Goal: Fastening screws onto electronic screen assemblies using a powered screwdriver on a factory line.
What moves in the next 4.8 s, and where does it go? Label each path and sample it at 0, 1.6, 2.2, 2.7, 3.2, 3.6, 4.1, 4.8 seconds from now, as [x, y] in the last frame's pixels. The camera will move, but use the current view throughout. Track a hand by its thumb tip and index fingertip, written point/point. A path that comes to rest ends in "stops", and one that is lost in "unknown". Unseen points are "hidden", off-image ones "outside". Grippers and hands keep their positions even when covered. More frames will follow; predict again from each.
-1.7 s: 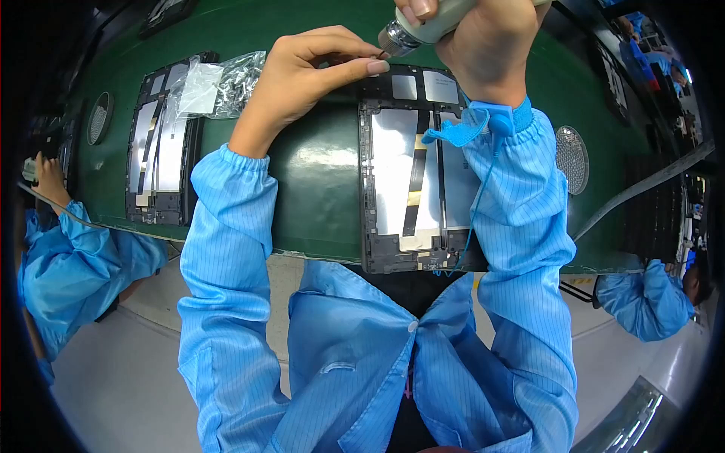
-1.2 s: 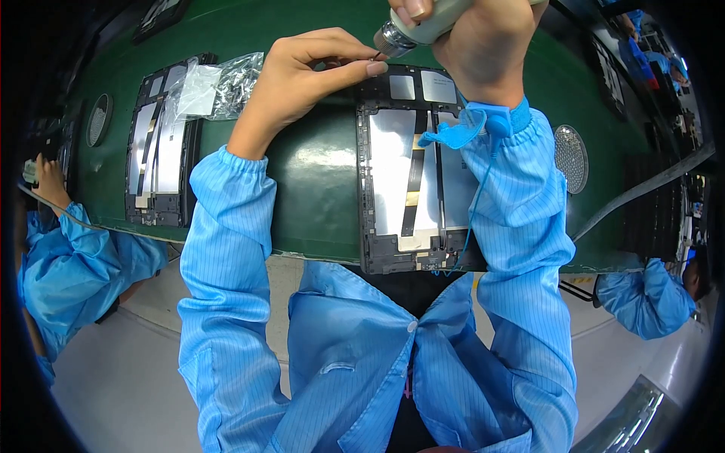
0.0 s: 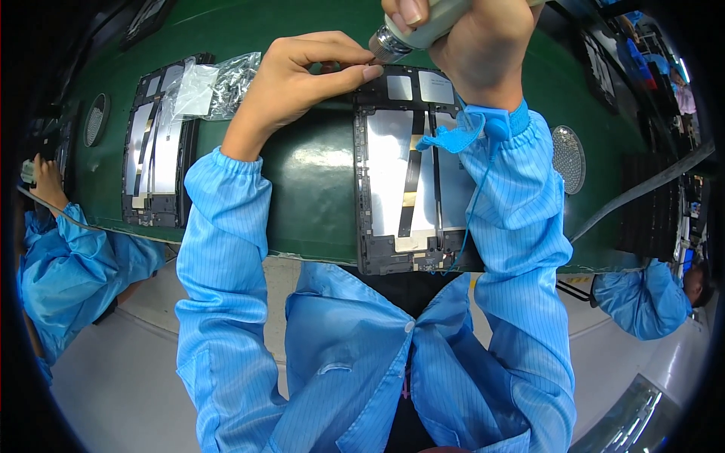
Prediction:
pale green electric screwdriver: [431, 20] [377, 40] [446, 8] [445, 12] [443, 11] [441, 9] [448, 7] outside
left hand: [369, 75]/[373, 64] [348, 64]/[349, 68] [363, 68]/[364, 47] [363, 66]/[363, 53] [359, 64]/[361, 51] [358, 66]/[360, 52] [355, 66]/[357, 55] [354, 69]/[353, 51]

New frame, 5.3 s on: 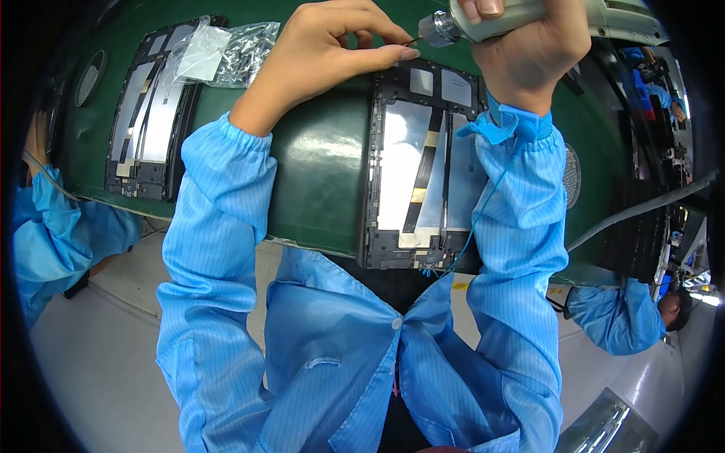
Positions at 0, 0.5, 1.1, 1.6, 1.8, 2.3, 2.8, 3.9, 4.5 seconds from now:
pale green electric screwdriver: [532, 14] [535, 15] [511, 8] [473, 3] [478, 4] [476, 8] [472, 10] [593, 22] [640, 163]
black and silver screen assembly: [426, 165] [426, 165] [426, 165] [426, 165] [426, 165] [426, 165] [426, 165] [446, 165] outside
left hand: [396, 56]/[399, 44] [396, 57]/[402, 44] [372, 30]/[369, 23] [386, 47]/[381, 44] [389, 47]/[384, 43] [394, 50]/[390, 45] [396, 49]/[393, 43] [443, 175]/[371, 141] outside
right hand: outside outside outside outside outside outside outside [535, 0]/outside [615, 150]/[620, 132]

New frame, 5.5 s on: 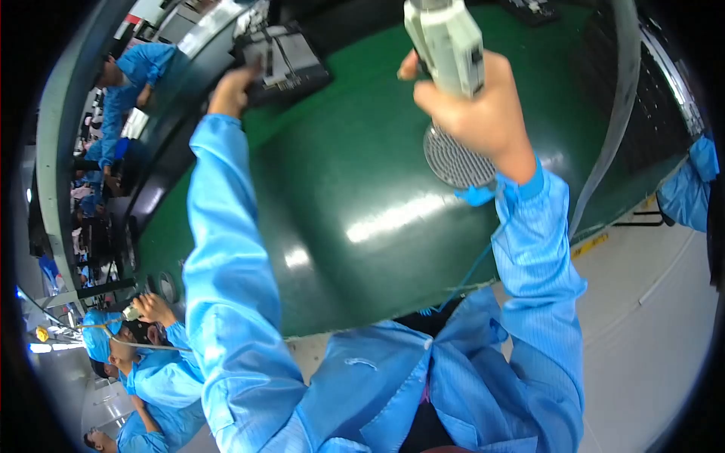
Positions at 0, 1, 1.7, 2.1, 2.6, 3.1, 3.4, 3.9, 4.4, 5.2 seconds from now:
pale green electric screwdriver: [447, 48] [474, 71] [434, 104] [419, 134] [418, 140] [445, 87] [431, 93] [237, 219] [240, 209] [466, 98]
black and silver screen assembly: [283, 62] [336, 253] stops
small thin metal bracket: hidden hidden hidden hidden hidden [237, 253] [252, 192] [269, 194] [271, 194] [263, 201]
left hand: [241, 68]/[242, 80] [244, 262]/[236, 265] [212, 275]/[210, 272] [210, 280]/[206, 269] [213, 279]/[207, 271] [226, 254]/[224, 245] [238, 208]/[243, 198] [259, 206]/[263, 196] [263, 202]/[267, 195] [255, 210]/[258, 205]
right hand: [401, 85]/[397, 71] [429, 76]/[422, 79] [397, 94]/[383, 79] [391, 101]/[375, 87] [385, 100]/[372, 90] [398, 95]/[386, 84] [381, 80]/[366, 78] [186, 199]/[178, 193] [196, 193]/[187, 183] [421, 106]/[404, 78]

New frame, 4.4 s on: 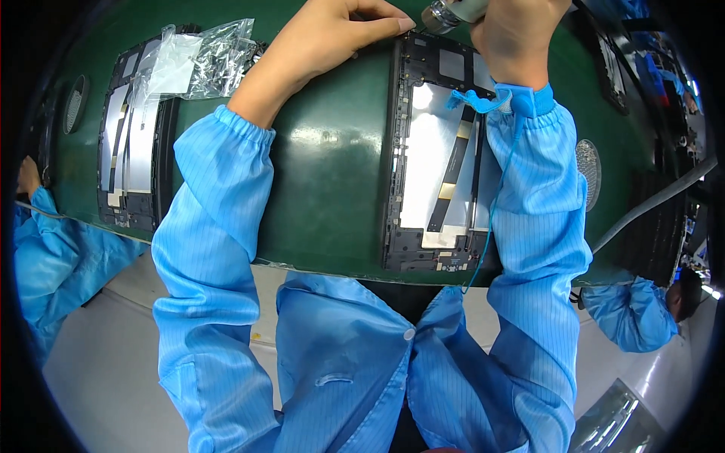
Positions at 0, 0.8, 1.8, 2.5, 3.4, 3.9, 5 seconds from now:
pale green electric screwdriver: [464, 9] [636, 165] [619, 150] [617, 148] [555, 2] outside outside
small thin metal bracket: [417, 31] [379, 27] [362, 23] [363, 23] [420, 36] [418, 33] hidden
left hand: [403, 27]/[399, 26] [367, 24]/[364, 25] [347, 21]/[350, 17] [348, 21]/[352, 16] [407, 31]/[402, 26] [407, 26]/[405, 30] [412, 24]/[412, 26]
right hand: outside [618, 139]/[627, 118] [613, 126]/[617, 109] [610, 123]/[613, 110] outside outside outside

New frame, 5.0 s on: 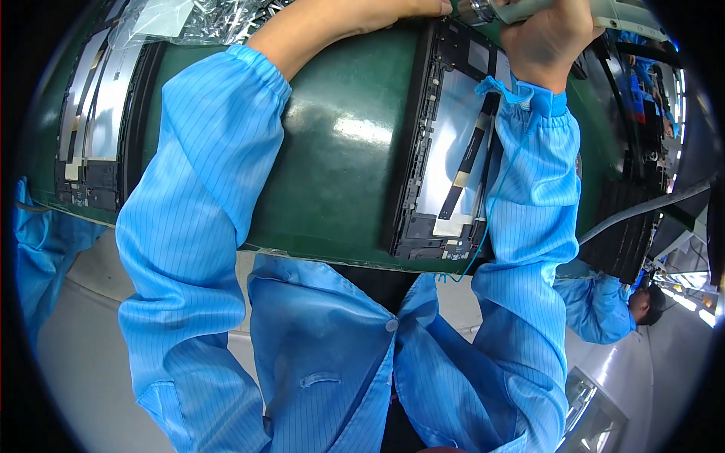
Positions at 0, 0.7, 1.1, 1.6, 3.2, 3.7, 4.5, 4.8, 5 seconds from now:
pale green electric screwdriver: [555, 9] [511, 9] [479, 7] [619, 34] [624, 126] [644, 155] [639, 153] [631, 164] [632, 186]
black and silver screen assembly: hidden hidden hidden hidden outside [457, 120] [458, 140] stops
left hand: [448, 7]/[442, 10] [444, 9]/[438, 9] [438, 1]/outside [451, 155]/[377, 116] outside [437, 70]/[387, 42] [287, 1]/outside outside outside
right hand: outside outside outside [562, 0]/outside [611, 139]/[619, 140] [627, 131]/[629, 120] [623, 131]/[623, 121] [628, 139]/[628, 131] [619, 164]/[625, 153]

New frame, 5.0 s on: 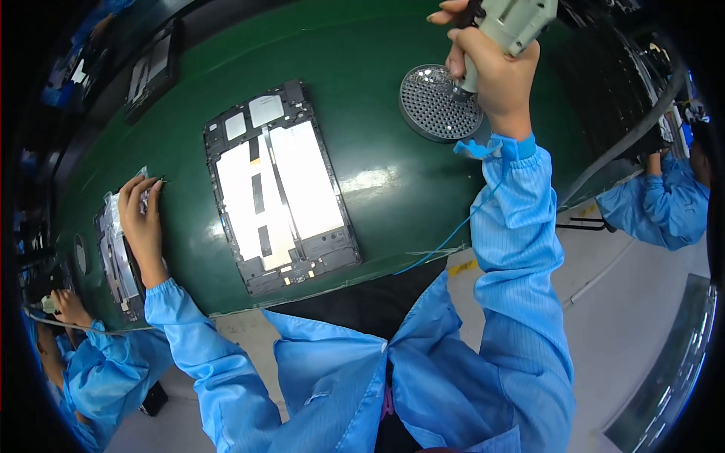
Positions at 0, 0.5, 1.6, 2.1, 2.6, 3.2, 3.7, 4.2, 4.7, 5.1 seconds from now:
pale green electric screwdriver: [506, 28] [517, 55] [494, 59] [489, 59] [483, 61] [498, 61] [354, 16] [193, 71] [184, 64] [194, 98]
small thin metal bracket: [161, 179] [161, 113] [171, 119] [169, 119] [168, 121] [176, 114] [207, 106] [222, 108] stops
left hand: [153, 187]/[150, 181] [155, 125]/[154, 113] [162, 135]/[161, 124] [163, 132]/[163, 121] [162, 132]/[161, 121] [169, 128]/[169, 117] [196, 119]/[200, 111] [209, 116]/[213, 111] stops
right hand: [456, 28]/[447, 10] [474, 65]/[456, 35] [436, 79]/[416, 44] [438, 79]/[415, 42] [433, 84]/[416, 47] [442, 78]/[424, 51] [297, 18]/[273, 3] [159, 67]/[147, 57] [155, 69]/[145, 55] [155, 59]/[148, 50]

